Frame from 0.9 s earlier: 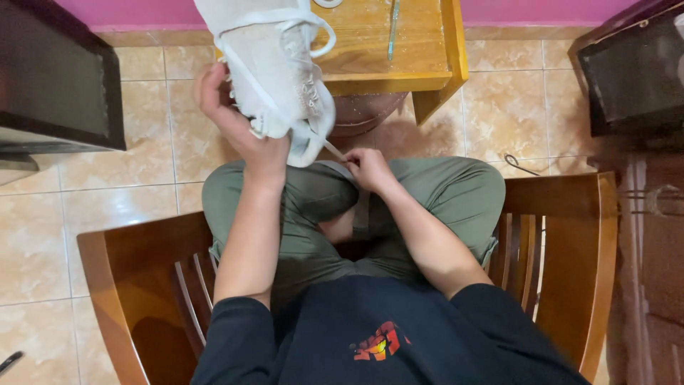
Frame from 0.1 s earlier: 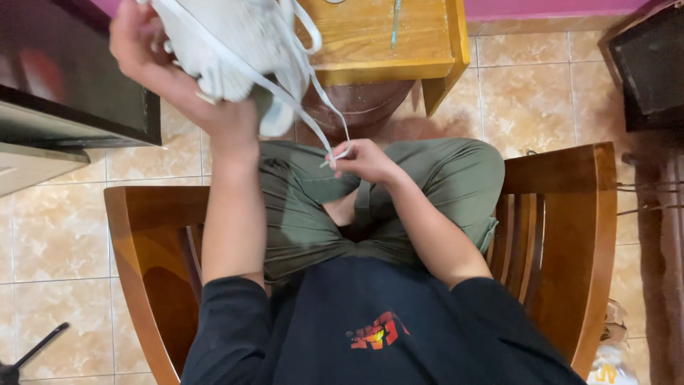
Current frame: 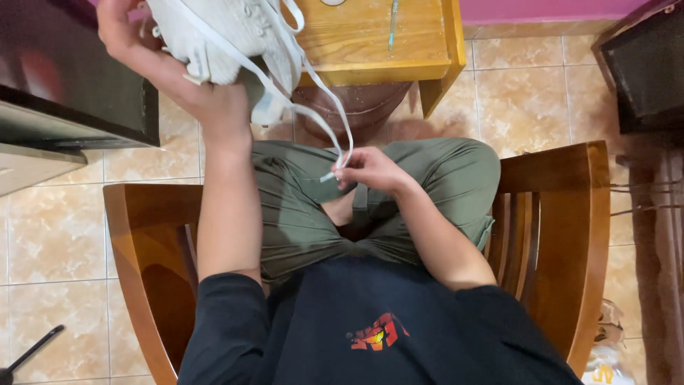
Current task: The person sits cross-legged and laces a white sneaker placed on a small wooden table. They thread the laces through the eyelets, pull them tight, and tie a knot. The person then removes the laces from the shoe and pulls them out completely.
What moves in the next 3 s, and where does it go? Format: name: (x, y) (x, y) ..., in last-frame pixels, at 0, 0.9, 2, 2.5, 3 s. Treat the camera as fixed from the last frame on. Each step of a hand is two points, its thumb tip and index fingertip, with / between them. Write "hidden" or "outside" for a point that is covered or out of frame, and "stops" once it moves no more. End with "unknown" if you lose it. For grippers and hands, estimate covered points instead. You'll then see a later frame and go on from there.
white sneaker: (227, 41) (186, 33) (172, 32) (217, 172) hidden
white shoelace: (326, 126) (353, 265) (309, 129) (317, 153) (376, 173)
left hand: (199, 8)/outside (157, 5)/outside (108, 10)/outside (182, 115)/outside unknown
right hand: (335, 175)/(335, 175) outside (401, 279)/(387, 239) (300, 214)/(350, 69) (482, 257)/(469, 231)

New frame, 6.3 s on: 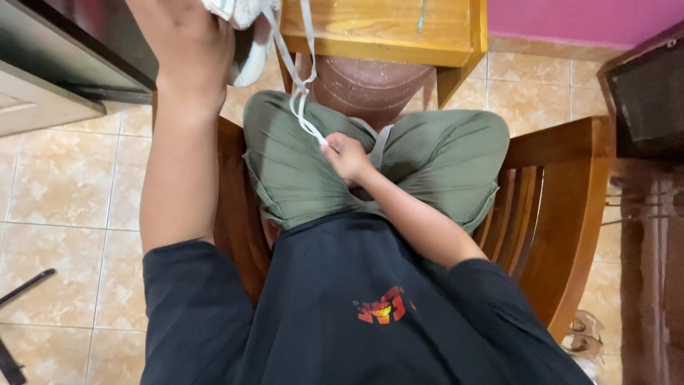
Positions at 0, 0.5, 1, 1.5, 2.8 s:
white sneaker: hidden (245, 7) (262, 18) outside outside
white shoelace: (300, 94) (520, 89) (359, 146) (371, 80) outside
right hand: (323, 146)/(327, 149) outside (494, 337)/(471, 314) (450, 203)/(449, 222) (465, 53)/(458, 65)

